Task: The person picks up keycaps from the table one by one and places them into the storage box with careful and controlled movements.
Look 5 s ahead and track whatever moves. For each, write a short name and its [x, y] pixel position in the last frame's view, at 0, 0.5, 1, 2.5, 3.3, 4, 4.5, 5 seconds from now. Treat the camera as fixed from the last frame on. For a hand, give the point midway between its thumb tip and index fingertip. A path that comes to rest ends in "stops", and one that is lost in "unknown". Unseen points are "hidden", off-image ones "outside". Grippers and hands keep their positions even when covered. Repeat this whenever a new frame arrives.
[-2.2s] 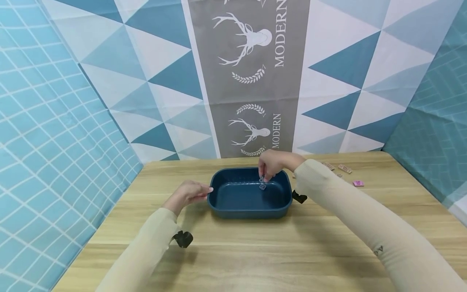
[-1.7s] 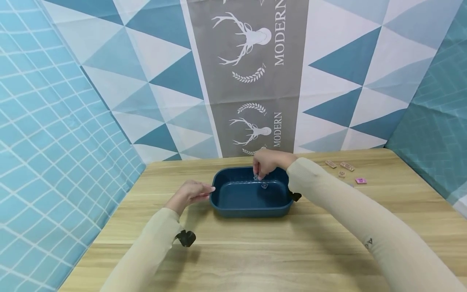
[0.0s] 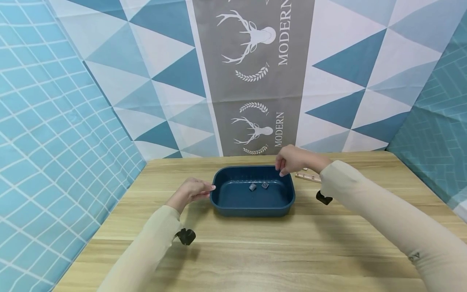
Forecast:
right hand: [276, 174] [287, 172] [299, 173] [328, 184] [340, 186] [347, 190] stops

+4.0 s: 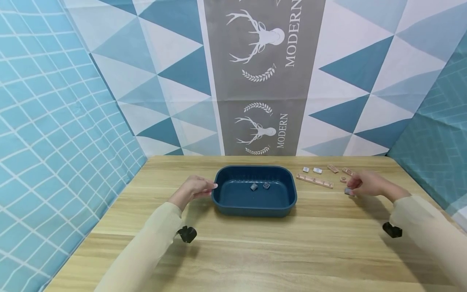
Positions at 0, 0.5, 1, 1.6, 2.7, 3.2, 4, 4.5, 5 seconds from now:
wide lavender-gray keycap: [349, 191] [350, 191] [349, 191] [350, 191] [347, 189] [345, 187] [346, 186] [343, 185] [340, 183]
right hand: [348, 193] [350, 196] [348, 195] [350, 195] [346, 193] [344, 190] [345, 190] [342, 188] [339, 187]

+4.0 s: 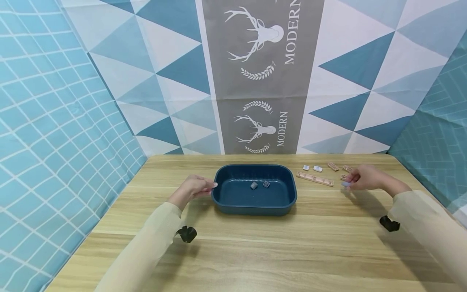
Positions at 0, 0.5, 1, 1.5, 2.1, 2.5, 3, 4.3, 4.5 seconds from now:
wide lavender-gray keycap: [346, 184] [343, 184] [340, 181] [336, 178] [331, 177] [328, 175] [325, 175] [312, 169] [310, 169]
right hand: [345, 188] [342, 186] [339, 185] [336, 182] [331, 181] [328, 179] [324, 179] [312, 173] [310, 172]

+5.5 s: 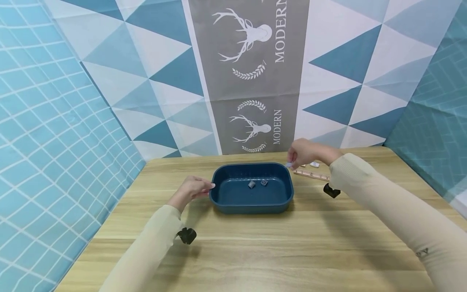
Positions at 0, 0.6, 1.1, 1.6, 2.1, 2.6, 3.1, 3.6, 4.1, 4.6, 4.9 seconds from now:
wide lavender-gray keycap: [289, 165] [279, 168] [271, 170] [266, 172] [272, 191] stops
right hand: [288, 167] [277, 171] [269, 172] [264, 174] [263, 175] [276, 170] [297, 169] [309, 171] [316, 174] [320, 175] [321, 176]

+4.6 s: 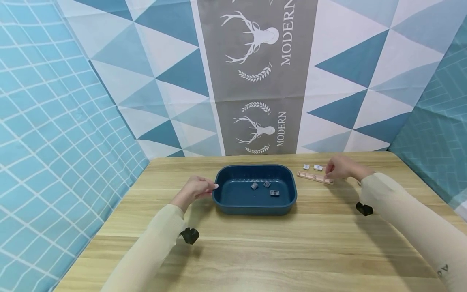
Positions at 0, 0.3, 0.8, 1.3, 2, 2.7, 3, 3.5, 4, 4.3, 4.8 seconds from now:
long pink spacebar keycap: [315, 178] [315, 178] [316, 177] [315, 177] [315, 176] [316, 178] [315, 177] [313, 171] [314, 168] [312, 168] [310, 164]
right hand: [324, 178] [325, 179] [325, 181] [325, 183] [322, 178] [323, 177] [323, 173] [322, 170] [322, 167] [321, 167] [317, 165]

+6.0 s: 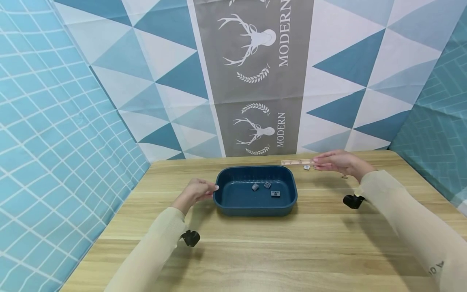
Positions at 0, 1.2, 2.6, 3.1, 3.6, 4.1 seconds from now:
long pink spacebar keycap: [298, 162] [287, 163] [276, 168] [271, 171] [263, 172] [258, 175]
right hand: [310, 162] [299, 160] [285, 163] [281, 163] [272, 163] [265, 166]

